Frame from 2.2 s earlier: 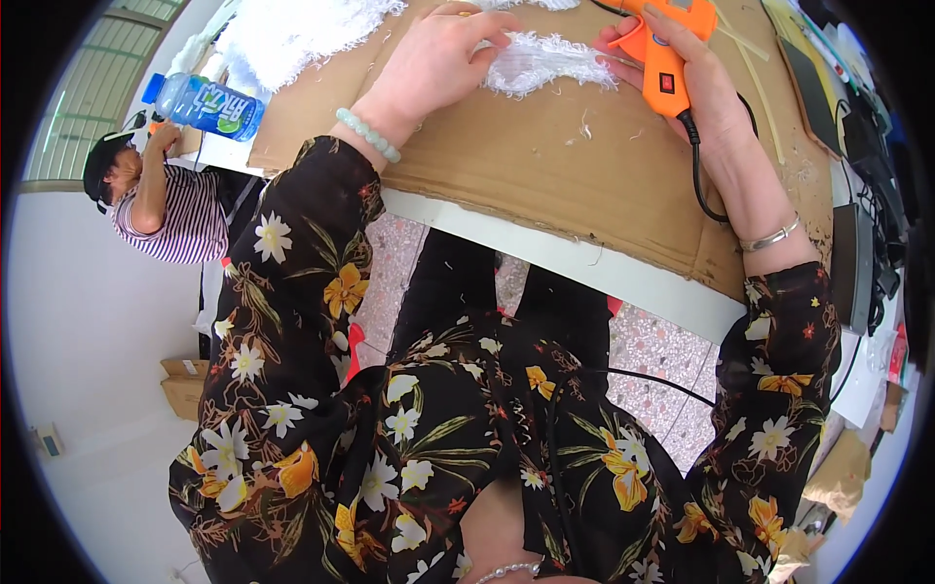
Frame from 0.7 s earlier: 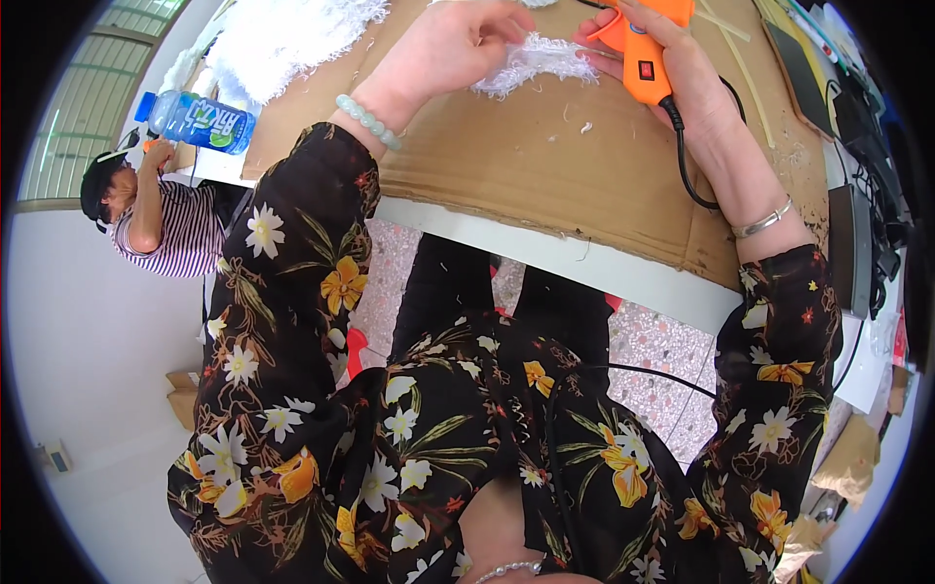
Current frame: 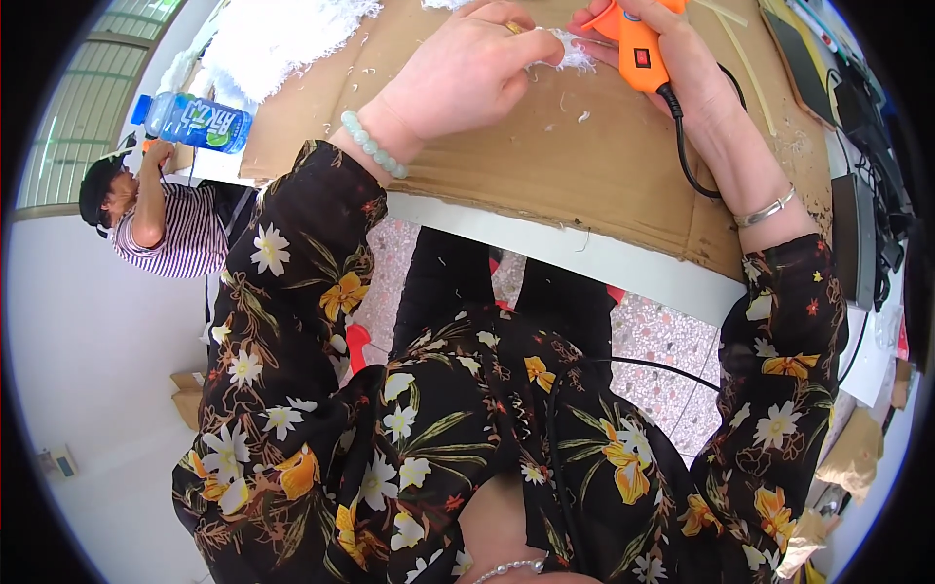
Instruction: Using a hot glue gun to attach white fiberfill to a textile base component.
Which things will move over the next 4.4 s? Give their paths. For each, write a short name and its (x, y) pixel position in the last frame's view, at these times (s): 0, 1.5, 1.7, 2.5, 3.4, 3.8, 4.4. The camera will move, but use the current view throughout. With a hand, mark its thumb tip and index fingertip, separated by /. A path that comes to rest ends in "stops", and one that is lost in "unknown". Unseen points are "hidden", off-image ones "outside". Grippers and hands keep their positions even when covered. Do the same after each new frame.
orange hot glue gun: (640, 15) (687, 16) (680, 12) (665, 6) (676, 1) (677, 15) (678, 14)
white furry fabric piece: (555, 50) (530, 58) (511, 65) outside hidden hidden hidden
left hand: (518, 56)/(554, 56) (512, 86)/(510, 32) (502, 51)/(501, 24) outside (163, 2)/(156, 2) outside outside
right hand: outside outside/(652, 1) outside/(649, 4) outside/(638, 4) (686, 1)/(667, 12) (677, 8)/(658, 21) (679, 12)/(657, 23)

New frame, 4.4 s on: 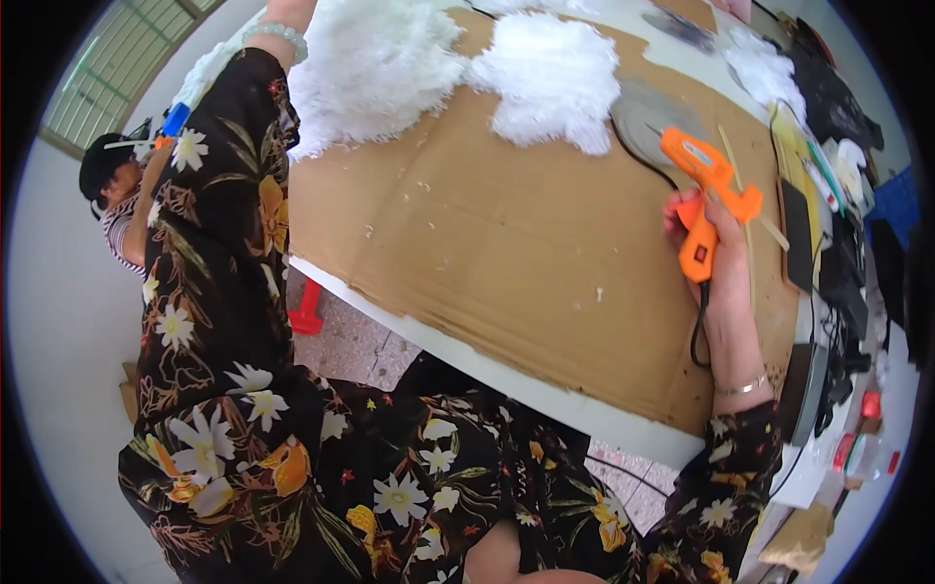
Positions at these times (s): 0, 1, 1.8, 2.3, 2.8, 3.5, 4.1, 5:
orange hot glue gun: (709, 190) (700, 177) (719, 196) (708, 213) (703, 213) (696, 211) (701, 192) (694, 185)
white furry fabric piece: hidden hidden (535, 227) (582, 259) (617, 225) (579, 229) stops
left hand: outside outside (515, 187)/(510, 178) (581, 267)/(580, 242) (604, 239)/(605, 220) (554, 210)/(536, 193) (557, 206)/(559, 182) (546, 353)/(574, 343)
right hand: (711, 190)/(686, 193) (696, 171)/(674, 175) (720, 170)/(699, 177) (717, 166)/(698, 176) (713, 157)/(694, 171) (685, 176)/(657, 176) (689, 172)/(669, 173) (692, 168)/(663, 167)

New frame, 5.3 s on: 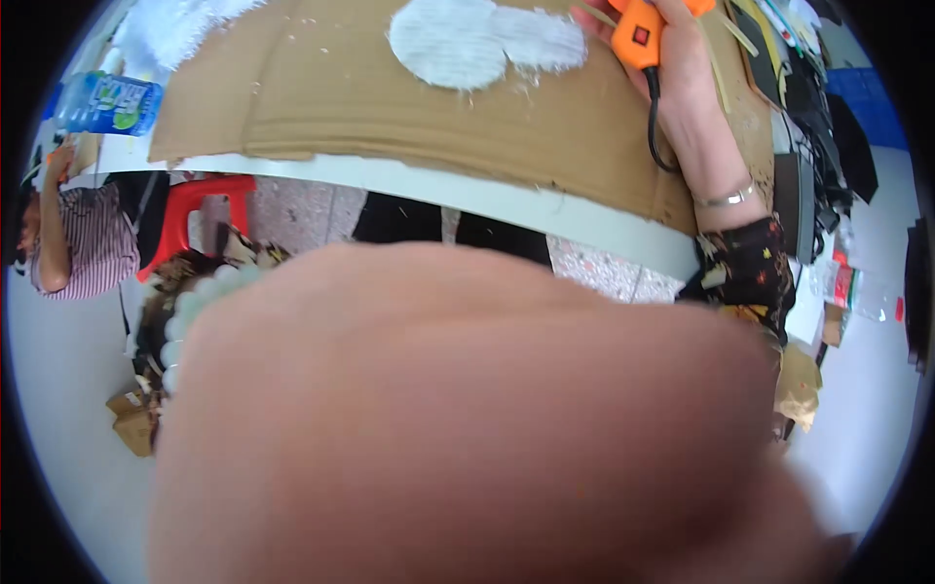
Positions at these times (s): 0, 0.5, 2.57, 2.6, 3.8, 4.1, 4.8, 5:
orange hot glue gun: (646, 12) outside outside (761, 3) (727, 38) stops
left hand: (677, 461)/(671, 454) outside unknown
right hand: outside outside outside outside (728, 32)/(697, 25) (723, 28)/(692, 26) (734, 37)/(704, 29) (730, 36)/(702, 30)

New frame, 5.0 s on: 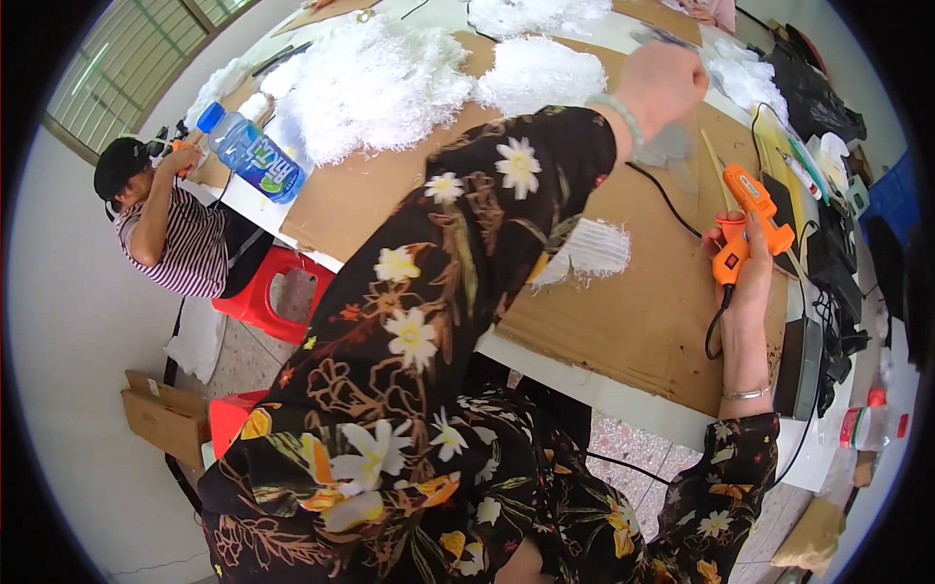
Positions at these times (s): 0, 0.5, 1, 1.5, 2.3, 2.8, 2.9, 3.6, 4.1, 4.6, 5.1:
orange hot glue gun: (749, 220) (748, 216) (749, 217) (746, 212) (688, 212) (659, 211) (657, 208) (659, 203) (654, 213) (671, 204) (679, 204)
white furry fabric piece: (581, 251) (581, 251) (581, 251) (581, 251) (581, 251) (581, 251) (581, 251) (547, 235) (552, 233) stops
clear plastic disc: (660, 128) (529, 130) (542, 212) (538, 211) (532, 210) (530, 219) stops
left hand: (698, 89)/(694, 88) (508, 100)/(525, 71) (512, 183)/(536, 164) (572, 253)/(598, 243) (571, 266)/(584, 252) (497, 230)/(505, 217) (480, 228)/(486, 215) (517, 284)/(530, 257) (526, 292)/(532, 257) (521, 297)/(529, 259) (525, 301)/(533, 258)
right hand: (755, 215)/(734, 214) (752, 211)/(732, 212) (753, 205)/(728, 204) (745, 205)/(721, 208) (687, 202)/(653, 198) (655, 203)/(630, 203) (654, 203)/(630, 203) (654, 198)/(630, 195) (650, 209)/(626, 207) (662, 201)/(643, 205) (673, 199)/(649, 197)

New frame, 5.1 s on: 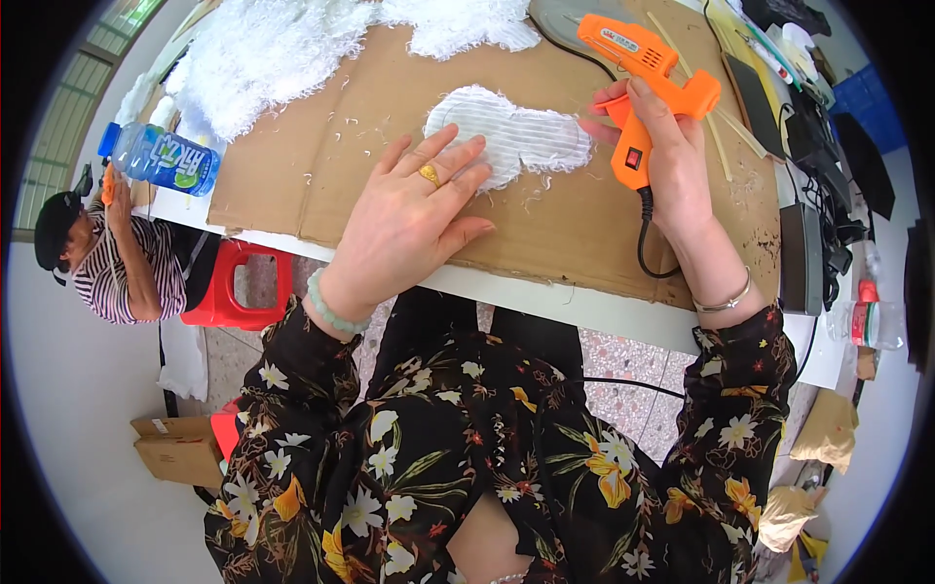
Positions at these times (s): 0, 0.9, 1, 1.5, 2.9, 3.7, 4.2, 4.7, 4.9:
orange hot glue gun: (644, 85) (639, 94) (638, 93) (634, 94) (558, 88) (516, 107) (517, 108) (513, 102) (574, 57)
left hand: (483, 222)/(482, 172) (539, 232)/(565, 182) (549, 225)/(569, 172) (543, 224)/(561, 171) (492, 242)/(495, 200) (507, 244)/(501, 209) (511, 244)/(498, 215) (506, 246)/(502, 212) (504, 247)/(500, 214)
right hand: (637, 78)/(606, 81) (628, 85)/(604, 86) (626, 86)/(604, 88) (620, 85)/(601, 92) (538, 134)/(556, 94) (520, 164)/(540, 112) (519, 160)/(539, 107) (515, 153)/(537, 104) (551, 101)/(573, 74)

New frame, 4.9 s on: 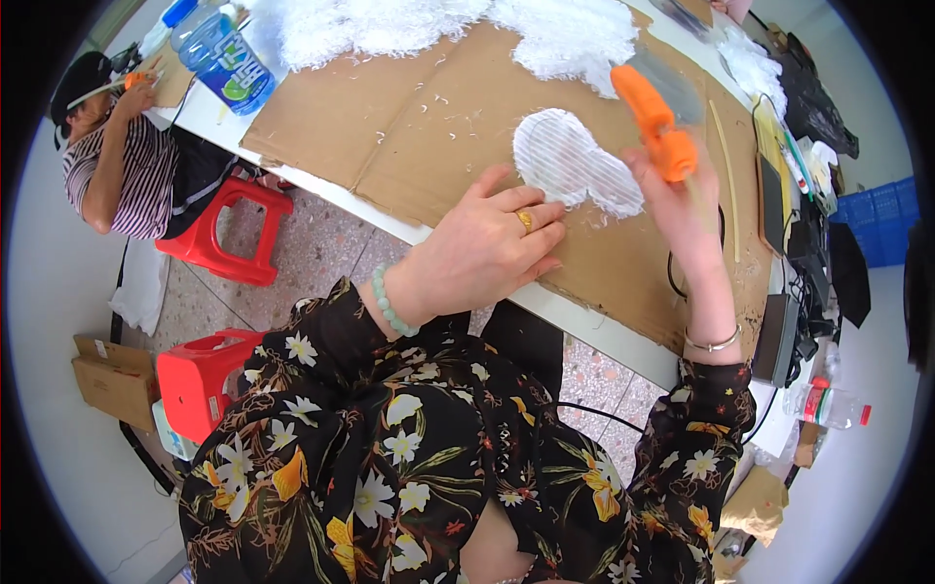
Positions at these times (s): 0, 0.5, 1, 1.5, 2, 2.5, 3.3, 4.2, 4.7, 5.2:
orange hot glue gun: (656, 124) (704, 151) (705, 152) (691, 156) (689, 155) (690, 157) (672, 164) (671, 178) (649, 165) (641, 161)
left hand: (548, 264)/(556, 235) (539, 252)/(565, 219) (571, 254)/(596, 220) (586, 248)/(613, 211) (585, 254)/(612, 214) (582, 257)/(613, 214) (580, 208)/(593, 174) (535, 220)/(541, 179) (539, 223)/(547, 180) unknown
right hand: (625, 153)/(648, 137) (689, 146)/(671, 140) (704, 153)/(678, 139) (685, 151)/(666, 145) (681, 149)/(660, 144) (687, 152)/(666, 145) (667, 161)/(645, 156) (666, 196)/(651, 186) (635, 189)/(637, 178) (628, 184)/(639, 172)

